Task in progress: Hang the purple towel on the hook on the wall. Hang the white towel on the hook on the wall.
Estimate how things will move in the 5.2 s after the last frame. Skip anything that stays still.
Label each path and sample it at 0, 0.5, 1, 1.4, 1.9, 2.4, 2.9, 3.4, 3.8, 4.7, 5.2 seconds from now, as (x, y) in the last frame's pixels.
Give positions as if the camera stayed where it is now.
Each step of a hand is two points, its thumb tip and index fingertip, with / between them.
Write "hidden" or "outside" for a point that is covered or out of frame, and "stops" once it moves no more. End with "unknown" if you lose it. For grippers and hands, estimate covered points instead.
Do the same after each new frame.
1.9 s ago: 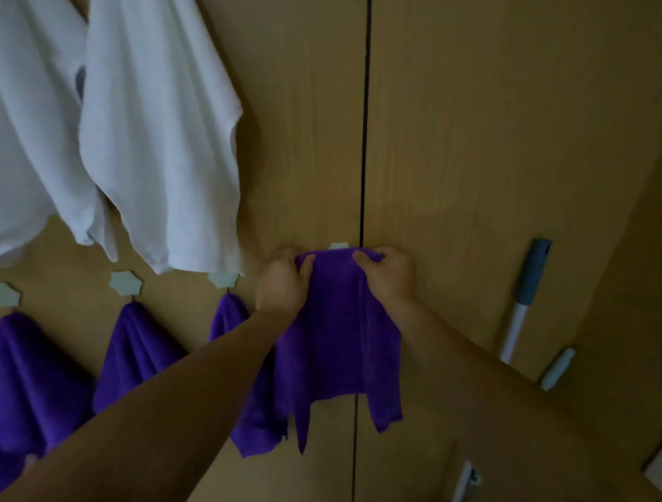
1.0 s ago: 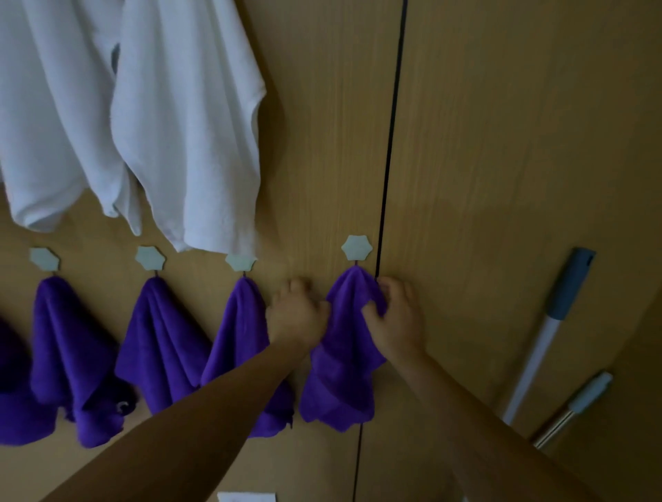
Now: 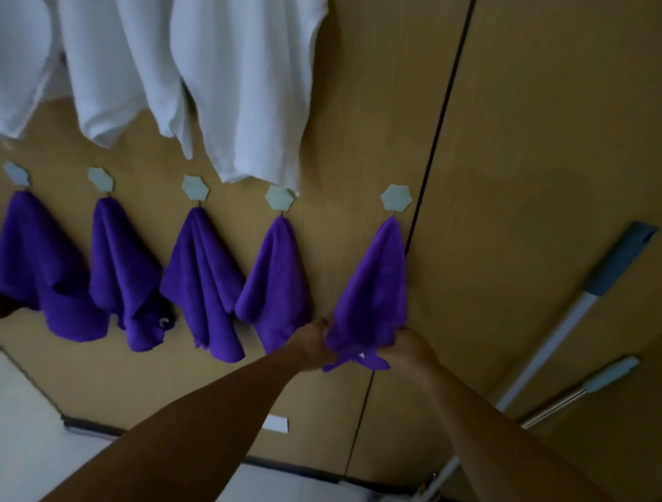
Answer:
purple towel: (370, 300) outside stops
left hand: (339, 357)/(326, 326) outside/(45, 477) unknown
right hand: (374, 349)/(378, 344) (151, 471)/(183, 427) outside outside outside outside outside unknown

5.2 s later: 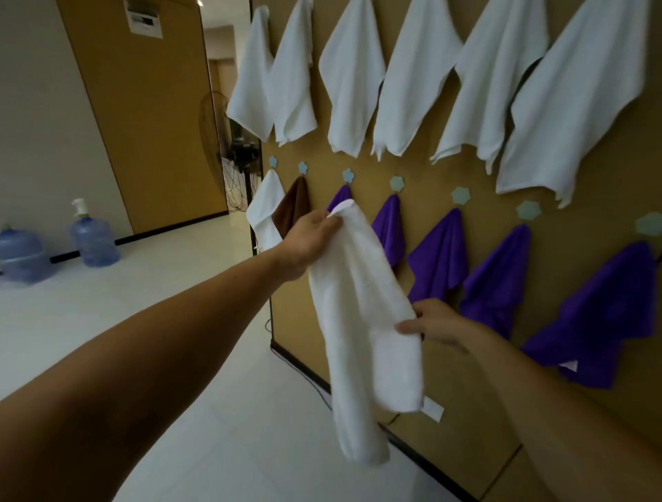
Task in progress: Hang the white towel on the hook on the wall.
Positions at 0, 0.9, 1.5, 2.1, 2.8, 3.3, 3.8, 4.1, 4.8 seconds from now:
white towel: (362, 326) (374, 298) (407, 309) (446, 341) (608, 258) outside outside outside outside
left hand: (341, 214)/(342, 227) (305, 226)/(300, 221) (317, 227)/(317, 231) (413, 240)/(411, 233) (554, 152)/(558, 155) outside outside outside outside
right hand: (397, 331)/(396, 325) (472, 247)/(474, 264) (505, 247)/(504, 256) (529, 271)/(564, 274) outside outside outside outside outside

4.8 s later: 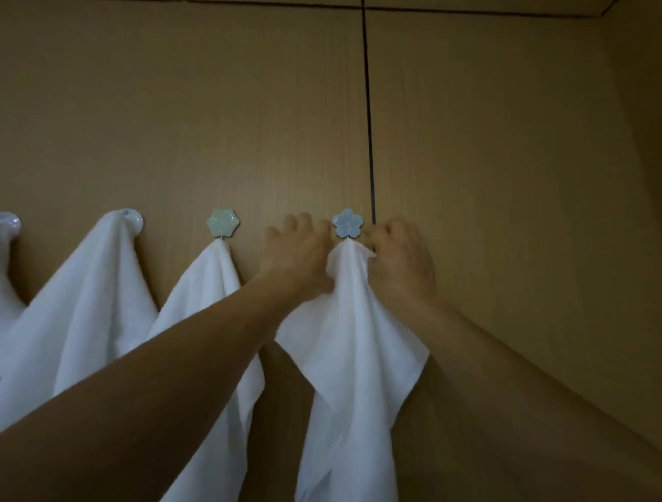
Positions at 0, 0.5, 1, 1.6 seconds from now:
white towel: (352, 367) (353, 370) (332, 414) (355, 400)
left hand: (325, 275)/(316, 239) (359, 273)/(351, 263) (352, 334)/(340, 318) (356, 437)/(317, 400)
right hand: (373, 257)/(367, 234) (350, 284)/(353, 254) (360, 329)/(359, 311) (374, 402)/(397, 393)

